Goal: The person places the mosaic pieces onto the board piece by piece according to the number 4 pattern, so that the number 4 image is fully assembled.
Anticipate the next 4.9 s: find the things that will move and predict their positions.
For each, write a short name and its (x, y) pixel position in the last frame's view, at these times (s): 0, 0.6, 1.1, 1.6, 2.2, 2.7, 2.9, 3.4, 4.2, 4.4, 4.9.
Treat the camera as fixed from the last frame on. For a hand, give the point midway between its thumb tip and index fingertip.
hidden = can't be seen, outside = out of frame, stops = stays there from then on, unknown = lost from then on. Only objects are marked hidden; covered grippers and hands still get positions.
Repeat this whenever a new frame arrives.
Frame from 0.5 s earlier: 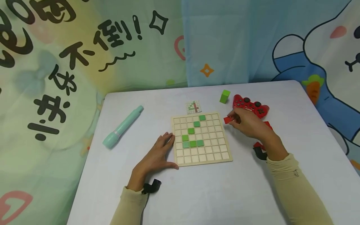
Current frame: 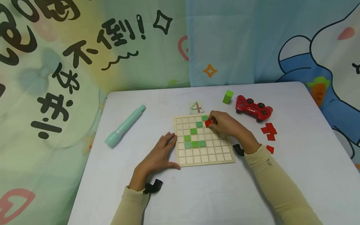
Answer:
red square mosaic tile: (270, 149) (270, 149) (270, 149) (270, 149) (270, 149) (270, 149) (270, 149) (271, 146) (212, 131) (209, 131) (207, 130)
right hand: (212, 123) (210, 125) (210, 125) (249, 123) (273, 144) (272, 150) (273, 149) (274, 147) (217, 132) (214, 131) (211, 131)

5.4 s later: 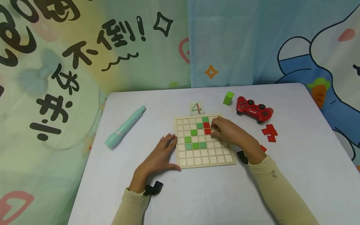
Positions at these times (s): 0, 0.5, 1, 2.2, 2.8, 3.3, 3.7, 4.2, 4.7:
red square mosaic tile: (263, 148) (263, 148) (263, 148) (233, 137) (208, 137) stops
right hand: (215, 131) (261, 139) (266, 152) (239, 138) (213, 139) (215, 139) (242, 129) (275, 137) (275, 139)

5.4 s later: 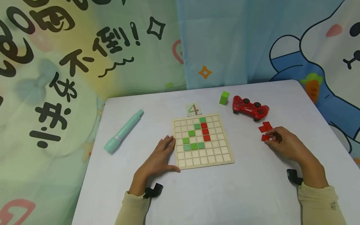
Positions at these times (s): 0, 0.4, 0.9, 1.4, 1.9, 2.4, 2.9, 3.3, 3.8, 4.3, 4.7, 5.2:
red square mosaic tile: (265, 137) (237, 138) (209, 144) stops
red square mosaic tile: (269, 128) (269, 128) (269, 128) (269, 128) (269, 128) (269, 128) (270, 129) (269, 131) (261, 129) (223, 146) (211, 152) (209, 151)
right hand: (267, 138) (240, 139) (212, 145) (212, 146) (246, 125) (273, 126) (274, 130) (274, 132) (264, 132) (228, 147) (216, 152) (213, 152)

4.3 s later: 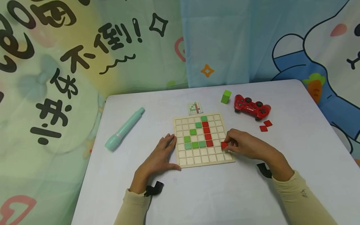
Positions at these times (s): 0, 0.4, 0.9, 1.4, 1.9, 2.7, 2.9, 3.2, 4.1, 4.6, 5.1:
red square mosaic tile: (224, 145) (213, 151) stops
red square mosaic tile: (264, 129) (264, 129) (264, 129) (264, 129) (264, 129) (263, 128) (263, 128) (257, 126) (216, 156) (212, 159) (212, 159)
right hand: (229, 146) (217, 151) (214, 151) (220, 145) (263, 125) (264, 128) (264, 128) (258, 128) (219, 157) (215, 161) (218, 157)

